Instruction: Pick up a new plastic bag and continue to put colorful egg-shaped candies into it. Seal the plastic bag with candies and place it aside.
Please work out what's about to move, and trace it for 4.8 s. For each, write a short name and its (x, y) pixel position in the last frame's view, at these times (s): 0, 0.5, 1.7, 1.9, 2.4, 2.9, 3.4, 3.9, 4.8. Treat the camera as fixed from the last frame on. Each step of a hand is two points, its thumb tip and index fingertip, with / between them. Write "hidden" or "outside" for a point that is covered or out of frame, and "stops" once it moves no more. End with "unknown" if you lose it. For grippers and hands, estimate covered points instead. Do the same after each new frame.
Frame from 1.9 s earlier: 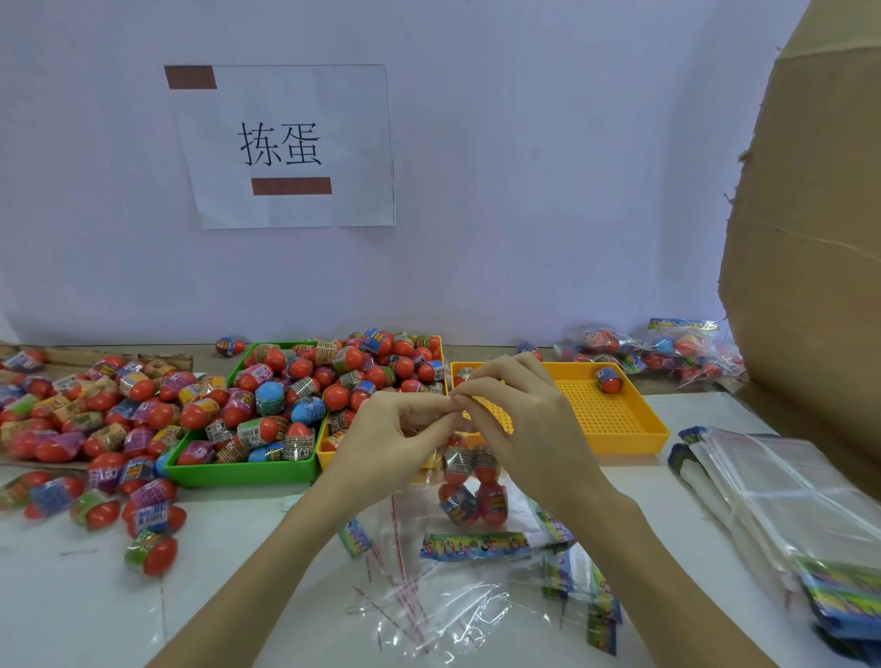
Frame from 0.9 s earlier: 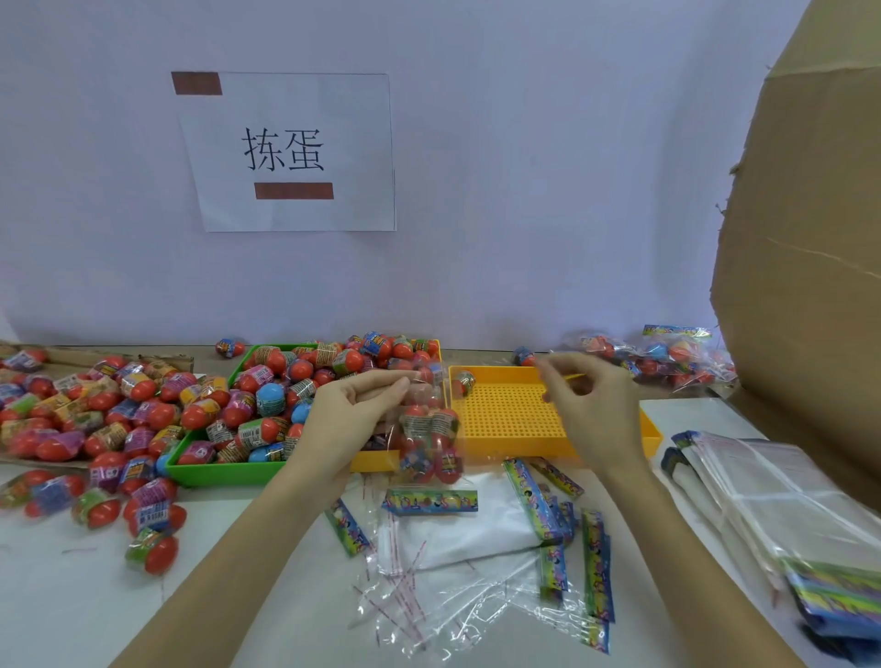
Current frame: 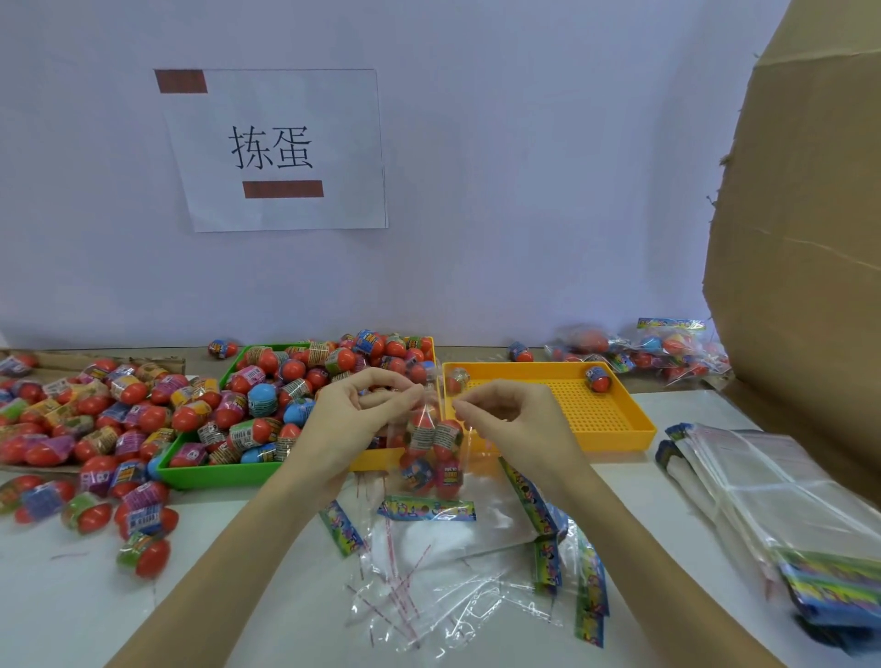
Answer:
clear bag of egg candies: (432, 452) (448, 449) (448, 459) (442, 468) (433, 471) (430, 469) (411, 448) (417, 442) (428, 454)
left hand: (418, 387)/(415, 388) (408, 392)/(419, 379) (397, 419)/(416, 404) (393, 432)/(409, 417) (388, 427)/(411, 421) (384, 427)/(400, 434) (369, 408)/(376, 415) (373, 403)/(377, 409) (377, 411)/(383, 418)
right hand: (458, 402)/(456, 407) (480, 393)/(475, 394) (487, 406)/(473, 410) (503, 413)/(475, 420) (486, 385)/(475, 402) (477, 416)/(461, 423) (480, 447)/(472, 444) (460, 404)/(450, 387) (473, 411)/(460, 406)

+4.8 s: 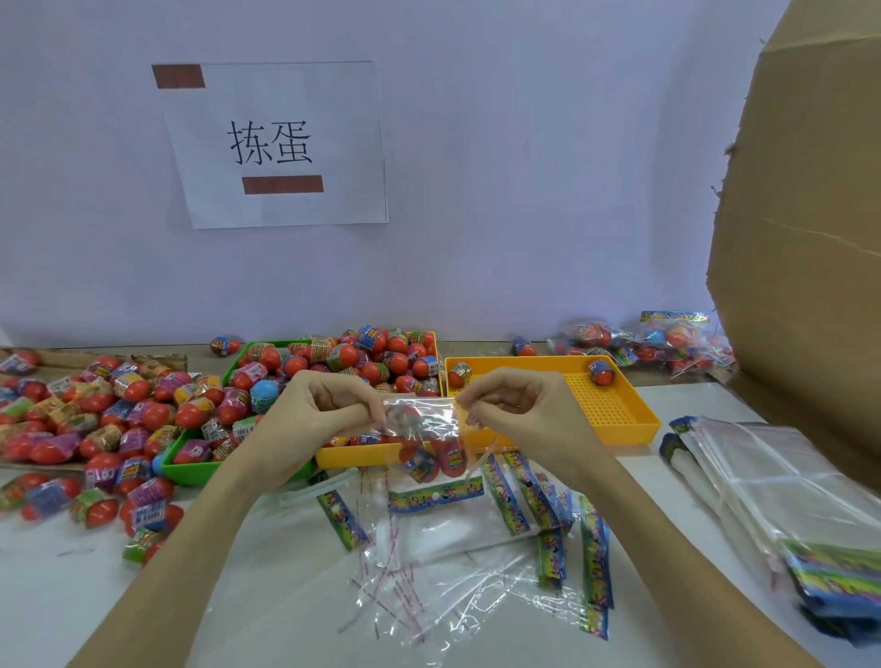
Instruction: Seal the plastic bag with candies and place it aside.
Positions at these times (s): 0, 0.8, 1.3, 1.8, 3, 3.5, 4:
clear bag of egg candies: (431, 449) (443, 458) (444, 460) (456, 457) (441, 435) (435, 419) (453, 417)
left hand: (380, 406)/(386, 413) (381, 428)/(411, 422) (402, 401)/(413, 399) (412, 436)/(420, 423) (415, 408)/(412, 379) unknown
right hand: (475, 405)/(463, 401) (496, 405)/(469, 409) (474, 408)/(463, 404) (475, 407)/(470, 401) (471, 378)/(452, 379) (468, 382)/(463, 386) (475, 376)/(482, 389)

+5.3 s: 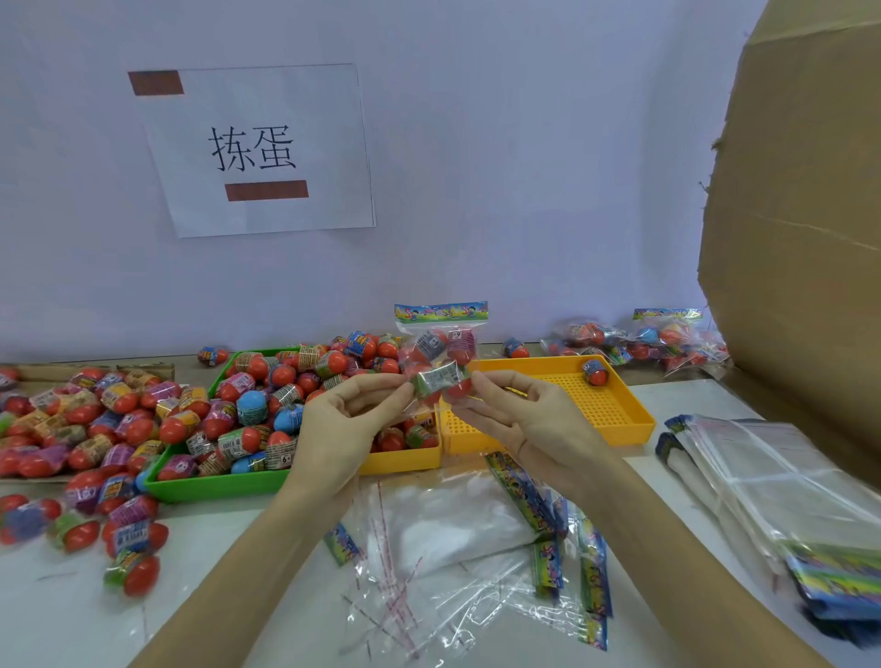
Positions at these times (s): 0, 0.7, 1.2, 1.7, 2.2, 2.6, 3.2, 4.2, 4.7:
clear bag of egg candies: (442, 358) (446, 357) (430, 367) (428, 371) (441, 383) (465, 368) (621, 333) (644, 377) (644, 377)
clear plastic bag with colorful header: (458, 515) (458, 515) (458, 515) (458, 515) (458, 515) (458, 515) (458, 515) (463, 513) (441, 459)
left hand: (408, 389)/(406, 377) (405, 385)/(417, 380) (425, 389)/(409, 376) (419, 390)/(420, 380) (412, 400)/(413, 386) (422, 408)/(420, 378) (425, 403)/(437, 403) (473, 534)/(488, 494) (437, 405)/(439, 428)
right hand: (474, 376)/(466, 378) (479, 375)/(477, 379) (470, 388)/(460, 383) (463, 388)/(456, 385) (471, 376)/(460, 376) (491, 361)/(479, 366) (564, 356)/(581, 346) (464, 401)/(453, 421) (452, 421)/(444, 424)

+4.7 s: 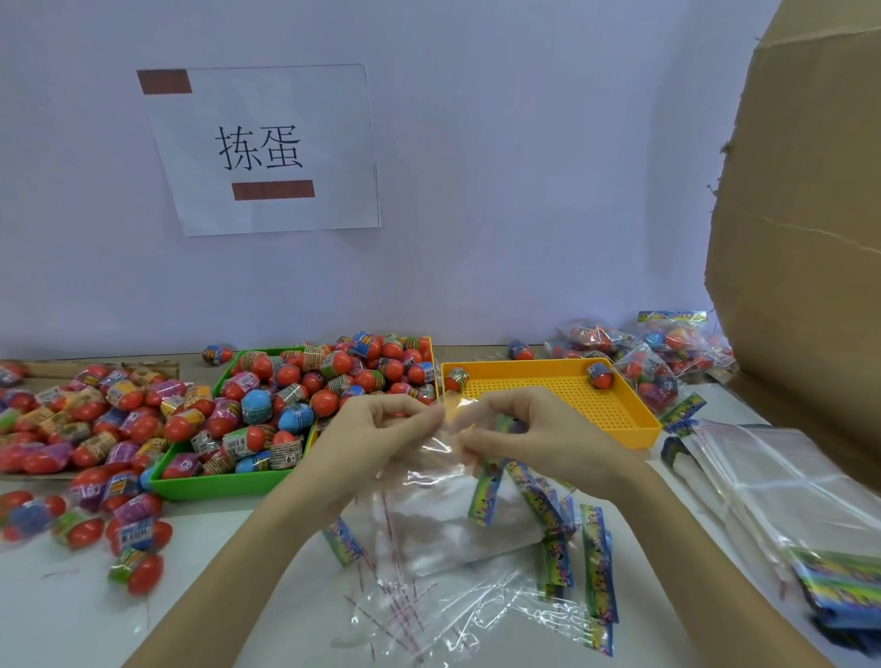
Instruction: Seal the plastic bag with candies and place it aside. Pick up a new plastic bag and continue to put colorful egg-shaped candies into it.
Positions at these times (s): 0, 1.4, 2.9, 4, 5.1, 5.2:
clear plastic bag with colorful header: (447, 461) (467, 442) (433, 443) (450, 434) (416, 423) (414, 420)
left hand: (443, 406)/(444, 429) (435, 378)/(416, 366) (472, 428)/(438, 359) (454, 452)/(470, 391) (448, 432)/(418, 400) (443, 426)/(412, 398)
right hand: (457, 423)/(449, 426) (479, 381)/(481, 393) (449, 394)/(458, 394) (439, 440)/(443, 437) (527, 342)/(496, 364) (527, 353)/(503, 367)

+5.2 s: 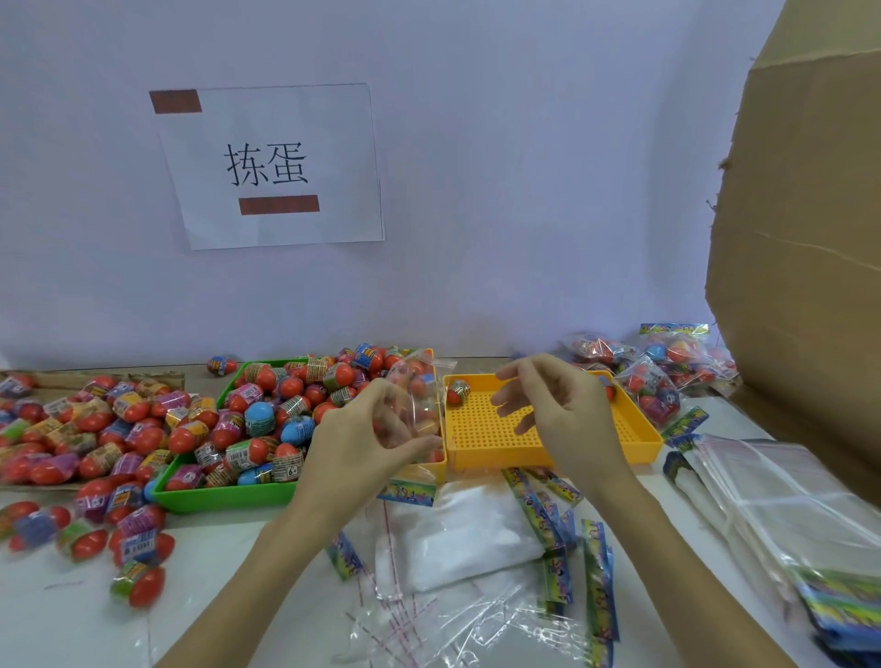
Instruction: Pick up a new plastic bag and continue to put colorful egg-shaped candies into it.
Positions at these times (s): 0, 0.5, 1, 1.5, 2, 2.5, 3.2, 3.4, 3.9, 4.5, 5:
clear plastic bag with colorful header: (414, 434) (412, 432) (412, 436) (420, 450) (430, 452) (440, 461) (431, 457) (428, 456) (426, 456) stops
red egg candy with green wrapper: (457, 393) (457, 393) (469, 377) (461, 375) (439, 415) (414, 448) (426, 482) (416, 484) (408, 485) stops
red egg candy with blue wrapper: (606, 390) (606, 390) (606, 390) (606, 390) (606, 390) (606, 390) (606, 390) hidden hidden hidden (580, 398)
left hand: (443, 440)/(413, 412) (434, 427)/(407, 410) (439, 436)/(412, 411) (454, 448)/(424, 416) (470, 439)/(444, 417) (451, 450)/(451, 425) (455, 437)/(439, 423) (456, 438)/(442, 422) (453, 441)/(441, 428) stops
right hand: (527, 367)/(503, 381) (488, 400)/(453, 373) (459, 379)/(460, 372) (486, 366)/(480, 360) (452, 399)/(446, 399) (423, 439)/(423, 442) (497, 375)/(475, 388) (539, 386)/(530, 378) (560, 399)/(571, 390) (561, 396)/(575, 395) (562, 397)/(560, 407)

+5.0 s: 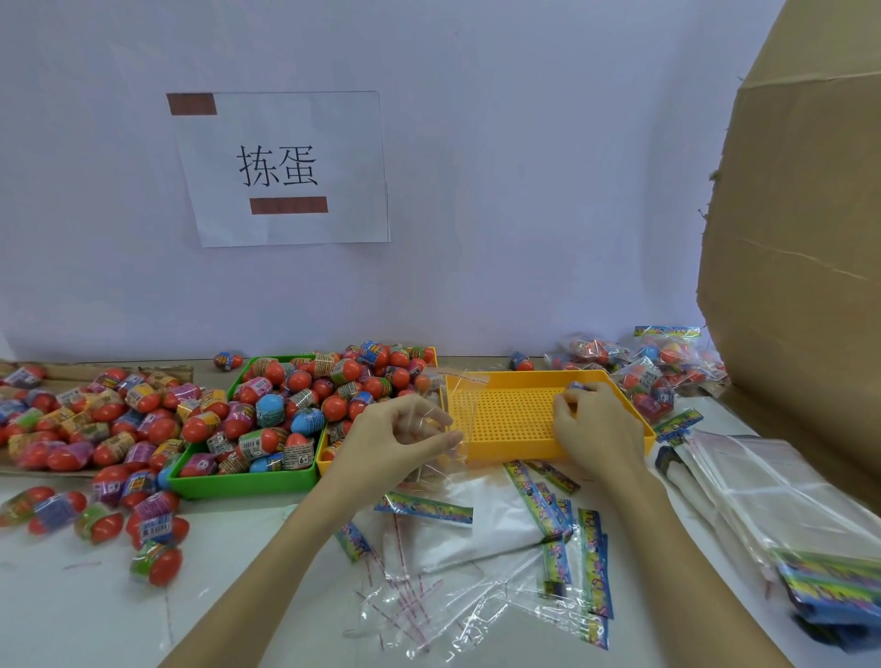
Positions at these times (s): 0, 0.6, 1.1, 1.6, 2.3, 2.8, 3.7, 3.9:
clear plastic bag with colorful header: (431, 452) (429, 467) (432, 468) (437, 474) (403, 438) (362, 394) (413, 427) (436, 463)
red egg candy with blue wrapper: (578, 394) (482, 369) (447, 433) (446, 476) (403, 451) (374, 402) (418, 446) (443, 483)
left hand: (458, 432)/(447, 422) (468, 445)/(454, 426) (468, 446)/(452, 433) (462, 446)/(459, 430) (426, 402)/(416, 405) (366, 354)/(357, 356) (428, 394)/(419, 384) (471, 436)/(459, 410)
right hand: (560, 393)/(558, 403) (472, 384)/(502, 353) (455, 421)/(443, 419) (443, 429)/(442, 447) (484, 393)/(464, 394) (417, 446)/(417, 446) (489, 378)/(493, 361) (489, 373)/(489, 342)

